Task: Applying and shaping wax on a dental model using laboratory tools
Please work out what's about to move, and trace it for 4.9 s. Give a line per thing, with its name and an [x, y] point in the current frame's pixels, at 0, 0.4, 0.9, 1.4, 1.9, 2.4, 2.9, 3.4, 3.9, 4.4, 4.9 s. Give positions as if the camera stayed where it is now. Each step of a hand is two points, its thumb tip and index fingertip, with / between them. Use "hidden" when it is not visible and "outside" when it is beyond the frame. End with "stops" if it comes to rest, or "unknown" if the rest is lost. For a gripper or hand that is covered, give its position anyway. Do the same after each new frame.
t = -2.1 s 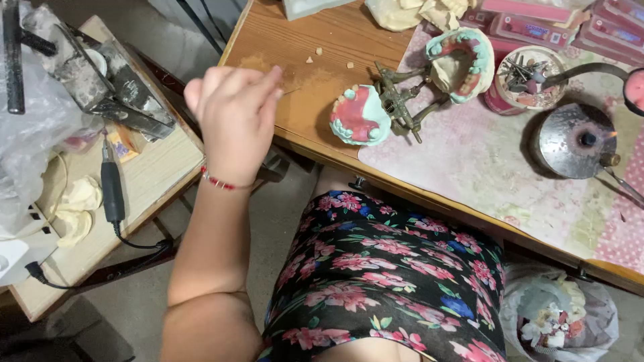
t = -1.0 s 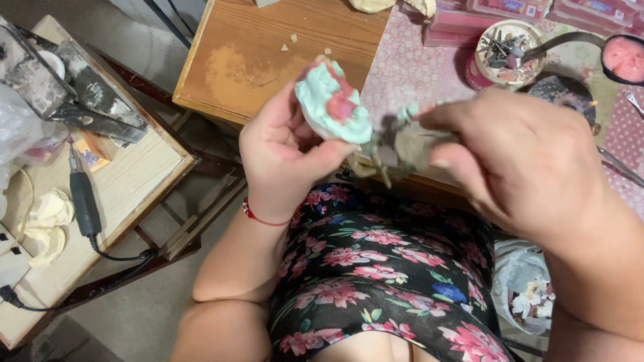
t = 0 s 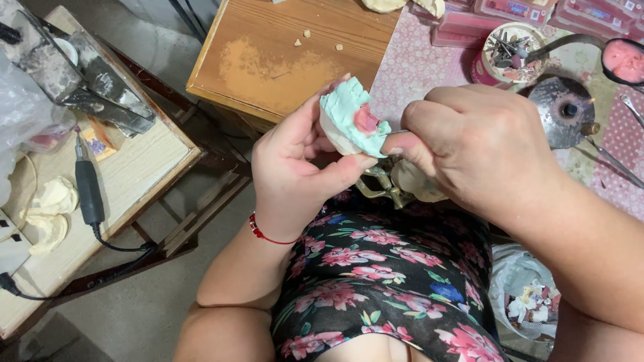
metal articulator with dental models: [377, 173] [365, 183] [355, 183] [399, 102] [404, 105] [400, 95] stops
flat metal wax knife: [401, 132] [375, 152] [511, 149] [585, 147] [631, 146] [634, 140] stops
metal pliers: hidden hidden hidden outside outside outside outside outside outside [624, 214] [435, 182]
left hand: [370, 157]/[342, 85] [353, 167]/[323, 101] [335, 186]/[291, 111] [383, 148]/[339, 93] [398, 148]/[360, 104] [358, 165]/[322, 114] [277, 104]/[291, 80] [297, 122]/[287, 112] [286, 128]/[291, 129] [353, 206]/[366, 210] [379, 232]/[377, 232]
right hand: [385, 142]/[434, 141] [367, 156]/[403, 148] [375, 203]/[401, 169] [586, 219]/[590, 183] [632, 154]/[632, 144] unknown

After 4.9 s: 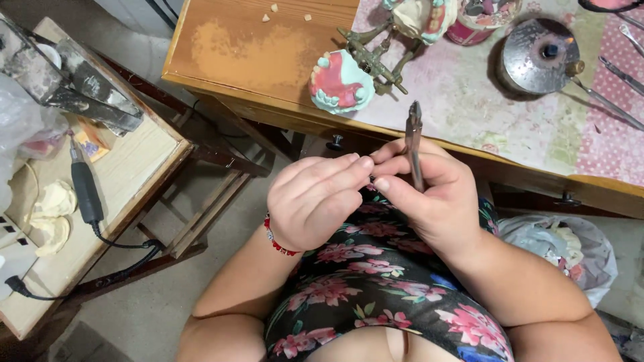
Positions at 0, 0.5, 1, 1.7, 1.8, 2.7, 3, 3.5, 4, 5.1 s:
metal pliers: [414, 141] [435, 135] [410, 171] [397, 182] [398, 182] [403, 189] [403, 187] [404, 193] [411, 201] [409, 194]
small wire clasp: hidden [385, 175] [375, 166] [381, 174] [382, 175] hidden hidden hidden hidden hidden
left hand: [356, 194]/[357, 196] [380, 181]/[374, 159] [369, 170]/[366, 166] [381, 180]/[373, 181] [383, 182]/[371, 183] [391, 187]/[387, 185] [389, 187]/[388, 185] [394, 185]/[392, 190] [397, 200]/[397, 200] [403, 197]/[399, 191]
right hand: [377, 180]/[376, 177] [395, 170]/[399, 177] [395, 180]/[380, 177] [397, 184]/[380, 184] [398, 185]/[380, 185] [387, 183]/[394, 194] [389, 186]/[391, 190] [388, 183]/[397, 210] [390, 199]/[394, 219] [387, 191]/[402, 203]

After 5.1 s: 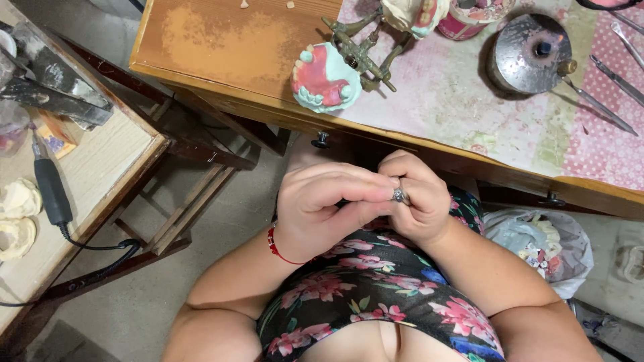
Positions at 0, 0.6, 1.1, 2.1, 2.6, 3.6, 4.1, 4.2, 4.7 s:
metal pliers: [399, 195] [396, 196] [396, 150] [412, 154] [414, 154] [391, 171] stops
left hand: [394, 202]/[390, 196] [387, 196]/[384, 196] [368, 190]/[368, 199] [332, 91]/[337, 94] [330, 85]/[329, 88] [368, 167]/[360, 174] [368, 161]/[362, 168] stops
right hand: [376, 192]/[392, 204] [375, 190]/[380, 205] [371, 200]/[374, 197] [380, 187]/[372, 177] [382, 187]/[374, 179] [403, 224]/[357, 186] [401, 210]/[362, 180] [401, 208]/[364, 180] [404, 204]/[368, 183]

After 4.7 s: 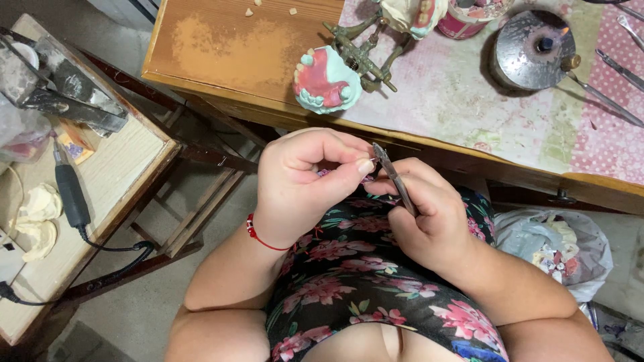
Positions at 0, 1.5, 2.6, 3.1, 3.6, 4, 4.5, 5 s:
metal pliers: [389, 171] [389, 185] [391, 180] [426, 146] [431, 161] [463, 185] [449, 182] [398, 194]
small wire clasp: [373, 160] hidden hidden [388, 190] [396, 197] [408, 172] [388, 172] hidden
left hand: [368, 163]/[361, 168] [377, 181]/[377, 168] [378, 163]/[375, 170] [379, 180]/[386, 184] [391, 178]/[389, 187] [401, 187]/[405, 177] [382, 181]/[383, 181] [389, 197]/[384, 208]
right hand: [406, 204]/[369, 185] [390, 209]/[373, 219] [388, 193]/[370, 198] [394, 198]/[396, 193] [402, 194]/[404, 193] [418, 177]/[432, 175] [401, 193]/[402, 185] [380, 190]/[383, 196]

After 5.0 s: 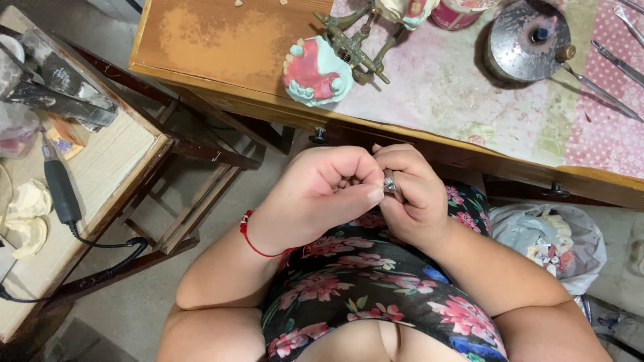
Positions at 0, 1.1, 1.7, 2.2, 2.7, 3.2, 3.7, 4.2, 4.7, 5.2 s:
metal pliers: [390, 186] [413, 177] [401, 173] [399, 180] [410, 206] [444, 203] outside outside stops
small wire clasp: hidden [395, 175] hidden hidden hidden hidden [253, 51] [232, 63] [212, 74] [251, 33]
pointed metal wax spatula: [601, 93] [601, 93] [601, 93] [601, 93] [601, 93] [601, 93] [601, 93] [587, 86] [592, 72] [606, 71]
round metal spirit burner: [529, 40] [529, 40] [529, 40] [529, 40] [529, 40] [529, 40] [529, 40] [529, 40] [525, 39] [527, 27]
left hand: [380, 188]/[375, 200] [369, 178]/[393, 168] [379, 165]/[385, 162] [377, 166]/[382, 164] [392, 195]/[393, 194] [412, 186]/[402, 187] [263, 60]/[263, 67] [291, 87]/[292, 93] [228, 69]/[227, 77] [259, 25]/[255, 35]
right hand: [372, 181]/[376, 188] [408, 171]/[392, 181] [407, 169]/[403, 185] [402, 189]/[384, 203] [401, 226]/[417, 242] [425, 223]/[405, 237] outside [625, 87]/[606, 103] [510, 79]/[609, 55] [588, 87]/[622, 26]

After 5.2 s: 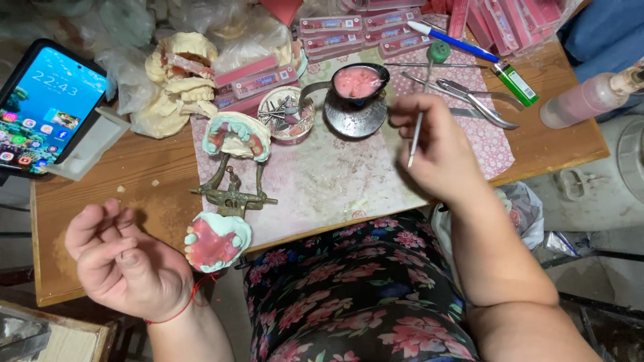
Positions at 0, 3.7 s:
small wire clasp: [123, 255] [139, 233]
left hand: [125, 250]/[130, 249] [143, 227]/[143, 228]
right hand: [408, 148]/[401, 106] [434, 15]/[445, 7]

